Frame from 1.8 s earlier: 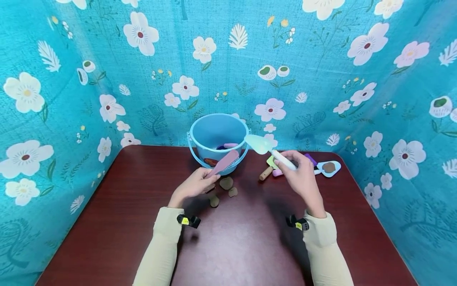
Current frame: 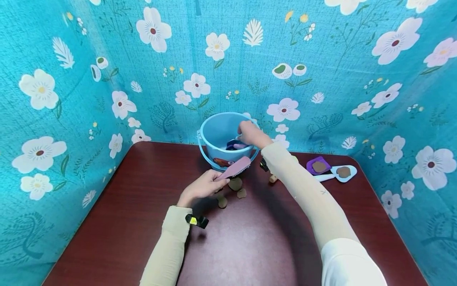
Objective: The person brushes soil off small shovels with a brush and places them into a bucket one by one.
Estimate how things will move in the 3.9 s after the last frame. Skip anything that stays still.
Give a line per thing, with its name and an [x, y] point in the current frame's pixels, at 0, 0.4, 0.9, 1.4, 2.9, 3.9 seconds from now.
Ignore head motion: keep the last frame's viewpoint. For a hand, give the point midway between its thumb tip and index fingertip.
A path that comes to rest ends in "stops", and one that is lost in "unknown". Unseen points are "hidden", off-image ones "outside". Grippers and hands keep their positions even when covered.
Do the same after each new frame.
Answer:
light blue shovel with white handle: [236, 140] [230, 149] stops
green shovel with wooden handle: [274, 177] [274, 177] [274, 177] [274, 177] [297, 168] [276, 200]
brown soil clump: hidden hidden hidden hidden [287, 158] [255, 173]
right hand: [243, 137] [243, 138] [262, 123] [278, 169] [297, 170] [275, 184]

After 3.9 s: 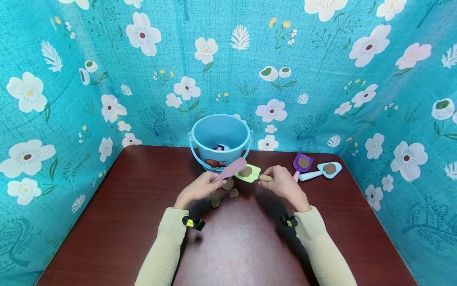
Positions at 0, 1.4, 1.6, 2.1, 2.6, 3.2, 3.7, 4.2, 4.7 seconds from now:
pink brush: [231, 169] [232, 173] [230, 174] [220, 169] [242, 174] [232, 169] [234, 168] [245, 174] [229, 168]
green shovel with wooden handle: [253, 175] [269, 170] [268, 171] [264, 174] [264, 173] [289, 172] stops
brown soil clump: [245, 172] hidden hidden [228, 183] stops
left hand: [226, 187] [226, 188] [225, 189] [214, 186] [235, 191] [227, 186] [229, 187] [240, 193] [224, 185]

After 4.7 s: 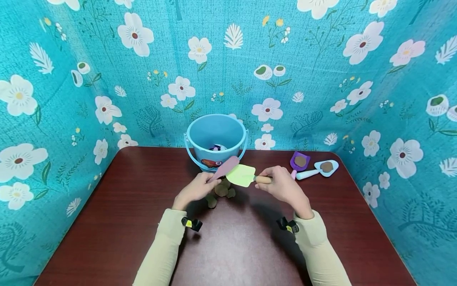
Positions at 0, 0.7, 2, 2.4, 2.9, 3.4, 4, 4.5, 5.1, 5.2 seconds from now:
pink brush: [225, 168] [242, 174] [223, 164] [223, 162] [224, 163] [243, 172] [228, 165] [245, 170] [235, 166] [232, 165]
left hand: [220, 186] [235, 192] [218, 183] [219, 182] [219, 183] [237, 191] [223, 183] [239, 189] [230, 184] [228, 183]

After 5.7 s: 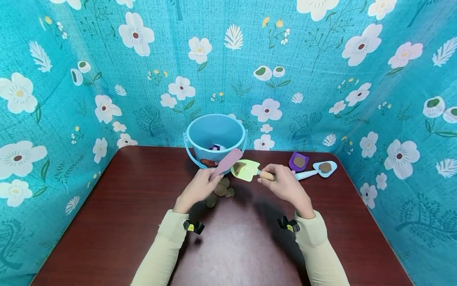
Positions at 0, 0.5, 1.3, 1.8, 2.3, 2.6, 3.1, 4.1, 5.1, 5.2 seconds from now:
pink brush: [227, 163] [237, 169] [229, 165] [235, 169] [227, 167] [221, 165] [237, 168] [223, 164] stops
brown soil clump: [239, 167] hidden hidden hidden hidden [229, 169] [229, 173] [230, 181] stops
left hand: [224, 181] [232, 187] [223, 184] [229, 187] [221, 184] [216, 182] [231, 188] [220, 181] [225, 184] [221, 183]

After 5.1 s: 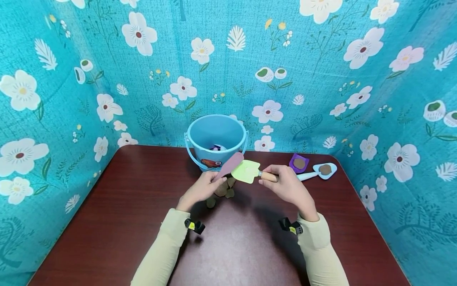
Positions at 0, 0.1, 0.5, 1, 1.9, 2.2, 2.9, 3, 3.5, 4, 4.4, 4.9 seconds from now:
green shovel with wooden handle: [253, 172] [253, 172] [262, 162] [247, 132] [221, 140] [221, 144] [225, 144] stops
purple shovel with pink handle: [298, 167] [298, 167] [298, 167] [298, 167] [298, 167] [298, 167] [298, 167] [298, 167] [295, 166] [290, 166] [285, 165] [265, 166]
brown soil clump: [298, 164] [298, 164] [298, 164] [298, 164] [298, 164] [298, 164] [298, 163] [298, 163] [298, 163] [290, 161] [283, 161] [260, 162]
left hand: [226, 184] [222, 183] [217, 183] stops
right hand: [264, 181] [265, 180] [274, 170] [257, 135] [229, 138] [229, 140] [266, 134] [273, 144] [291, 182] [295, 184] [295, 178] [281, 178]

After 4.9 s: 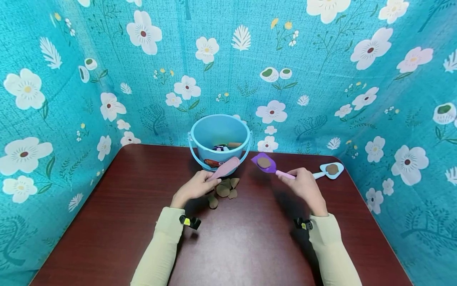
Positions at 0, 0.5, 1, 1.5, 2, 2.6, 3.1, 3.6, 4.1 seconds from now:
pink brush: [225, 168] [239, 173] [238, 175] [231, 170] [227, 169] [241, 175] [232, 172] [223, 169] [215, 166]
purple shovel with pink handle: [270, 167] [255, 174] [253, 172] [254, 172] [256, 172] [253, 177] stops
brown soil clump: [264, 163] [252, 164] [239, 165] [240, 166] [241, 167] [231, 168] [228, 166] [225, 184] [225, 184]
left hand: [219, 185] [231, 190] [230, 190] [224, 186] [219, 186] [234, 192] [224, 188] [216, 185] [210, 183]
right hand: [285, 179] [270, 181] [265, 179] [266, 180] [271, 180] [266, 183] [266, 184] [268, 184] [270, 183]

